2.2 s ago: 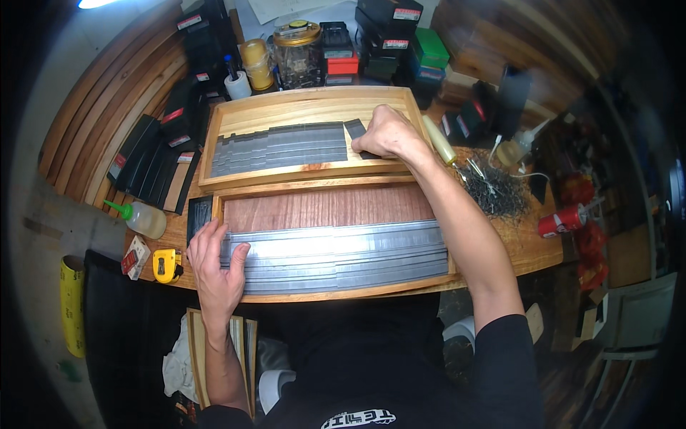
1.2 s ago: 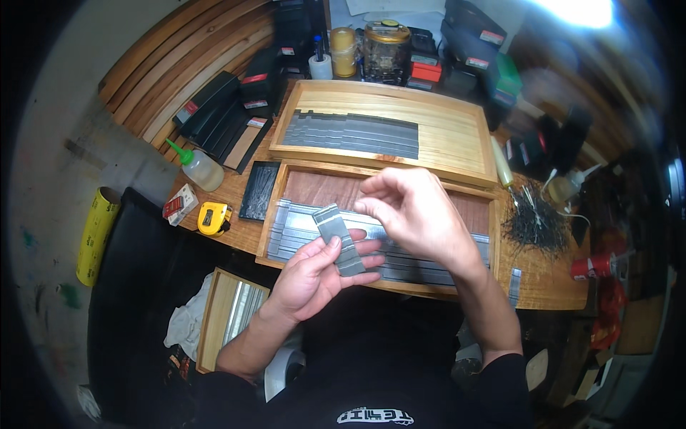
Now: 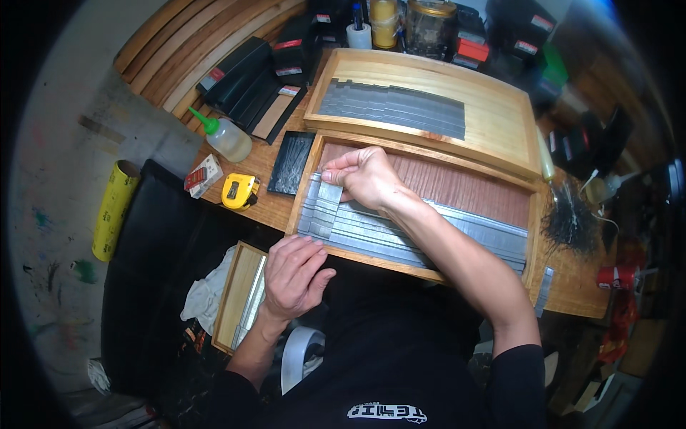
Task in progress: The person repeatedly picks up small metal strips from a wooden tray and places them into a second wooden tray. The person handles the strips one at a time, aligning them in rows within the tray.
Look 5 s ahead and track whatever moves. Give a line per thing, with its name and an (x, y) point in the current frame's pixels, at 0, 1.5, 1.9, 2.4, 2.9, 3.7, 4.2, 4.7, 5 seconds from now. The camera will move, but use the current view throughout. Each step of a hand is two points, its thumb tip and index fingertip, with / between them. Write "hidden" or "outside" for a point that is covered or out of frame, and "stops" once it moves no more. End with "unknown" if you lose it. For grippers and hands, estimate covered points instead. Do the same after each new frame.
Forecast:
bunch of small metal strips: (454, 120) (454, 120) (454, 120) (455, 120) (460, 119) (374, 217) (364, 220) (349, 211) (349, 207)
left hand: (331, 267)/(323, 250) (338, 251)/(324, 231) (337, 244)/(320, 225) (331, 206)/(322, 199) (326, 204)/(319, 199) (361, 209)/(391, 200) (357, 205)/(389, 210) (334, 251)/(326, 242) (357, 268)/(349, 245)
right hand: (321, 176)/(322, 173) (312, 178)/(314, 196) (457, 105)/(463, 108) (450, 135)/(466, 126) (455, 128)/(472, 121) (385, 202)/(397, 190) (347, 191)/(343, 176) (346, 178)/(347, 174) (342, 184)/(346, 180)

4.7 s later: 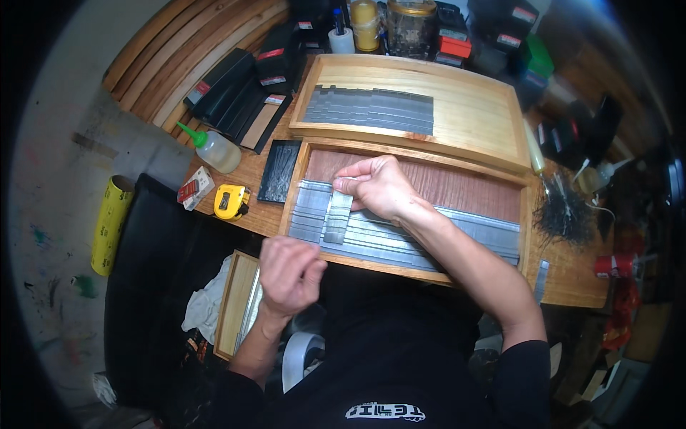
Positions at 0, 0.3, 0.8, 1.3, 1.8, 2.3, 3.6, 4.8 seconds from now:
bunch of small metal strips: (423, 115) (423, 115) (423, 115) (423, 115) (423, 115) (423, 115) (432, 116) (376, 224)
left hand: (324, 257)/(316, 248) (349, 272)/(340, 249) (348, 268)/(337, 244) (345, 258)/(333, 239) (322, 248)/(310, 236) (311, 244)/(300, 232) (307, 204)/(301, 197) (356, 212)/(388, 211)
right hand: (333, 183)/(335, 179) (330, 189)/(335, 185) (343, 195)/(353, 211) (318, 192)/(324, 213) (348, 200)/(351, 217) (308, 185)/(307, 201) (429, 125)/(447, 122) (358, 189)/(356, 172)

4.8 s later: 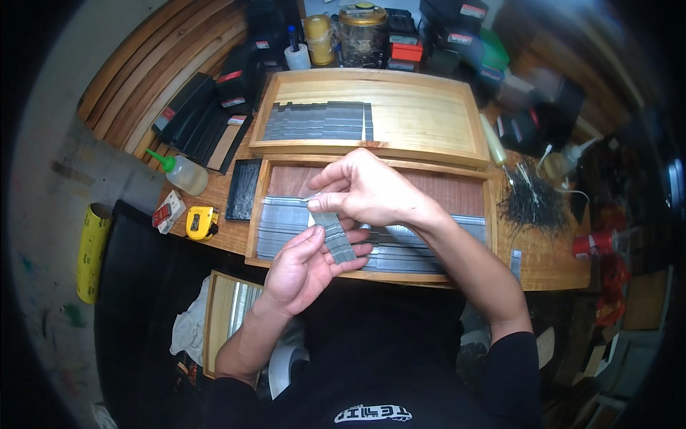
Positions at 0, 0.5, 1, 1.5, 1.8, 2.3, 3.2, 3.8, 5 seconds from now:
bunch of small metal strips: (333, 233) (321, 221) (314, 224) stops
bunch of small metal strips: (368, 122) (368, 122) (368, 122) (368, 122) (368, 122) (368, 122) (366, 119) (375, 114) (356, 256)
left hand: (316, 223)/(348, 219) (271, 235)/(274, 220) (334, 286)/(327, 261) (333, 282)/(322, 257) (329, 275)/(319, 253) (295, 255)/(287, 248) (292, 251)/(288, 247) (288, 246)/(286, 243) (356, 253)/(384, 252)
right hand: (314, 201)/(314, 185) (315, 185)/(315, 181) (311, 196)/(313, 193) (324, 208)/(334, 218) (314, 218)/(328, 235) (282, 186)/(284, 194) (362, 134)/(381, 118) (367, 120)/(388, 113) (342, 235)/(337, 220)

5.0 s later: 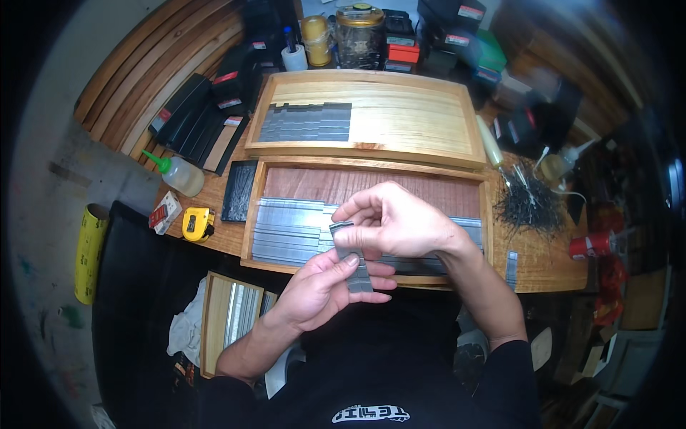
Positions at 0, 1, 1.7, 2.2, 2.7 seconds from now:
bunch of small metal strips: (352, 257) (341, 271) (340, 232) (331, 227) (332, 229)
left hand: (351, 254)/(379, 253) (353, 282)/(373, 279) (336, 341)/(340, 337) (349, 298)/(344, 270) (352, 288)/(342, 261)
right hand: (337, 237)/(333, 221) (333, 264)/(324, 238) (333, 199)/(330, 197) (322, 205)/(324, 200) (337, 216)/(348, 234)

